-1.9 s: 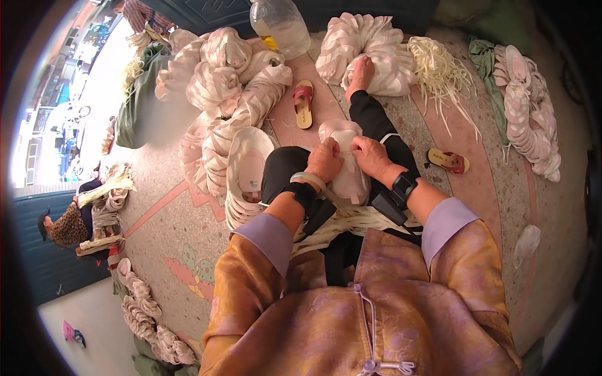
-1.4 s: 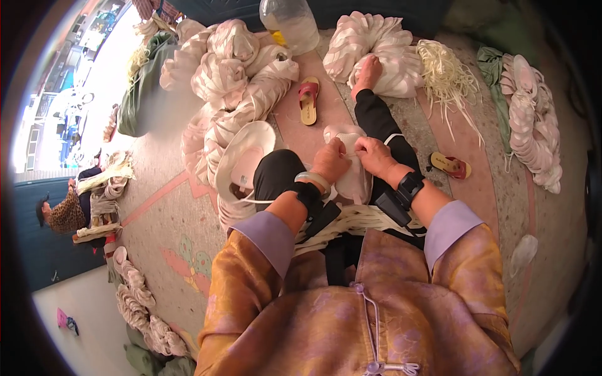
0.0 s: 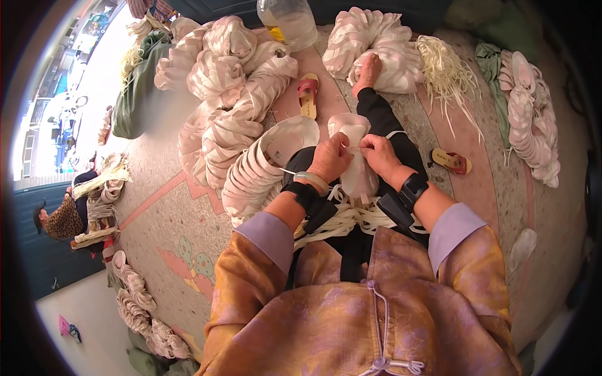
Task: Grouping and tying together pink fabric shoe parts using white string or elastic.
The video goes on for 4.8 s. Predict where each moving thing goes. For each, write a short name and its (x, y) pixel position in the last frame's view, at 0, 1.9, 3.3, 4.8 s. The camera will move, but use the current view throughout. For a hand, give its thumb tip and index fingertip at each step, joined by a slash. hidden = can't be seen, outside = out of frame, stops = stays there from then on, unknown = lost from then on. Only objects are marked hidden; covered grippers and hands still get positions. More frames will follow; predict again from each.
flat white shoelace: (354, 149) (355, 150) (367, 161) (352, 147)
left hand: (348, 156)/(345, 146) (333, 158)/(331, 145) (100, 167)/(98, 165) (253, 172)/(246, 184)
right hand: (360, 149)/(361, 148) (440, 139)/(438, 142) (579, 160)/(578, 148) (433, 156)/(433, 163)

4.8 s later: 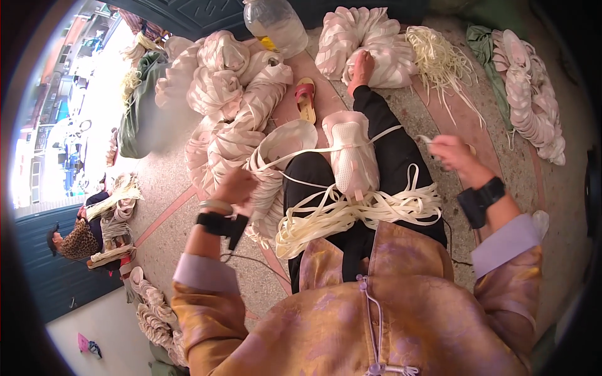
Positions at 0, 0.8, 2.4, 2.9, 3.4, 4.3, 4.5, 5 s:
flat white shoelace: (349, 147) (348, 146) (378, 369) (349, 155) (354, 161) (373, 203) (371, 194) (372, 212)
left hand: (257, 181)/(251, 193) (312, 169)/(308, 178) unknown
right hand: (431, 147)/(432, 154) (369, 152)/(372, 158) unknown

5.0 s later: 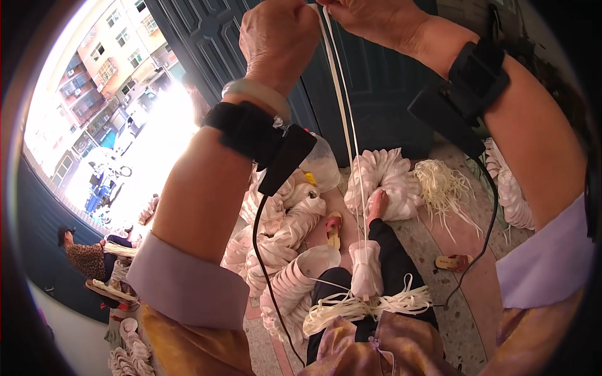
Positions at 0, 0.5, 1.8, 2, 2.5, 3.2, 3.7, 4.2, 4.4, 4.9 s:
pale pink mesh shoe upper: (366, 268) (366, 268) (366, 263) (365, 265) (365, 266) (364, 265) (364, 266) (364, 263) (360, 256) (364, 265)
left hand: (299, 8)/(295, 14) (297, 227)/(296, 230) (355, 270)/(356, 272) (354, 272)/(355, 275) (353, 265)/(353, 268) (358, 266)/(358, 266) (360, 264)/(359, 264) (364, 268)/(362, 263) (370, 273)/(367, 263) (374, 318)/(384, 305)
right hand: outside (405, 215)/(406, 215) (375, 261)/(375, 261) (375, 263)/(375, 262) (377, 264)/(381, 263) (368, 270)/(364, 260) (372, 271)/(366, 260) stops

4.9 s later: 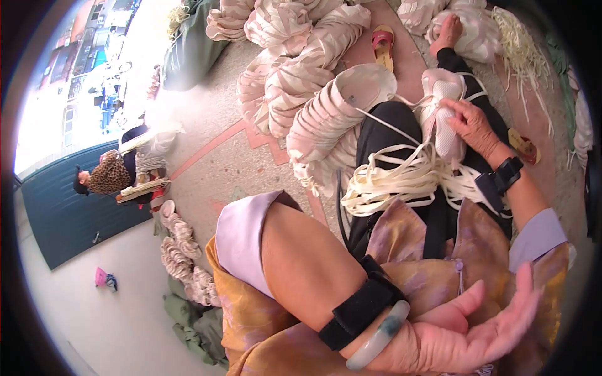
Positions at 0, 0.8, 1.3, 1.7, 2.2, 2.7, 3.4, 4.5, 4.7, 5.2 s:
left hand: (482, 263)/(509, 251) (476, 281)/(495, 272) (464, 285)/(479, 276) (462, 291)/(476, 283) (492, 309)/(505, 303) (497, 311)/(522, 309) unknown
right hand: (450, 121)/(441, 100) (379, 338)/(418, 296) (405, 280)/(433, 260) (423, 222)/(439, 214) (408, 256)/(414, 254) (401, 268)/(393, 265) (415, 242)/(394, 223) (378, 269)/(351, 235) (376, 268)/(355, 238) (400, 217)/(363, 203)

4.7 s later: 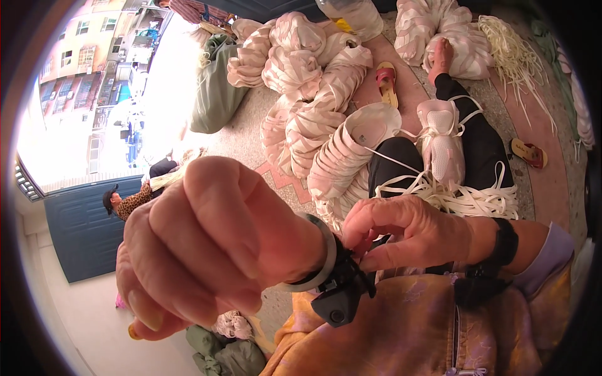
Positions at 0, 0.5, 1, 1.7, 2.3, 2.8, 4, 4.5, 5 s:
left hand: (149, 346)/(175, 331) (142, 347)/(199, 315) (490, 157)/(490, 152) (514, 178)/(526, 157) (546, 230)/(569, 210) (537, 242)/(525, 233) (503, 307)/(540, 281) (497, 259)/(502, 233) (428, 187)/(427, 189)
right hand: (367, 270)/(349, 247) (378, 229)/(354, 222) (476, 43)/(462, 49) (515, 14)/(499, 20) unknown

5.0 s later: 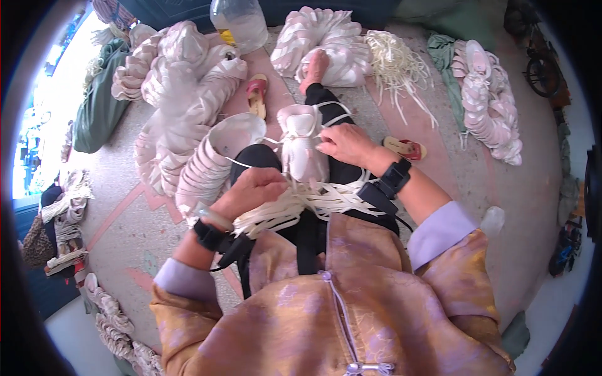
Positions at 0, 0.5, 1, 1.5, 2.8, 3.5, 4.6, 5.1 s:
flat white shoelace: (300, 137) (300, 137) (300, 137) (300, 137) (300, 137) (300, 137) (313, 133) (313, 131)
left hand: (286, 188)/(285, 190) (284, 169)/(285, 153) (286, 163)/(286, 148) (284, 162)/(286, 141) (286, 167)/(292, 146) (292, 161)/(296, 150) (308, 138)/(305, 137) (308, 142)/(303, 139)
right hand: (319, 146)/(330, 143) (304, 179)/(316, 146) (313, 176)/(314, 144) (313, 182)/(303, 157) (320, 156)/(322, 147) (325, 160)/(320, 148) (318, 150)/(322, 132) (321, 151)/(318, 137)

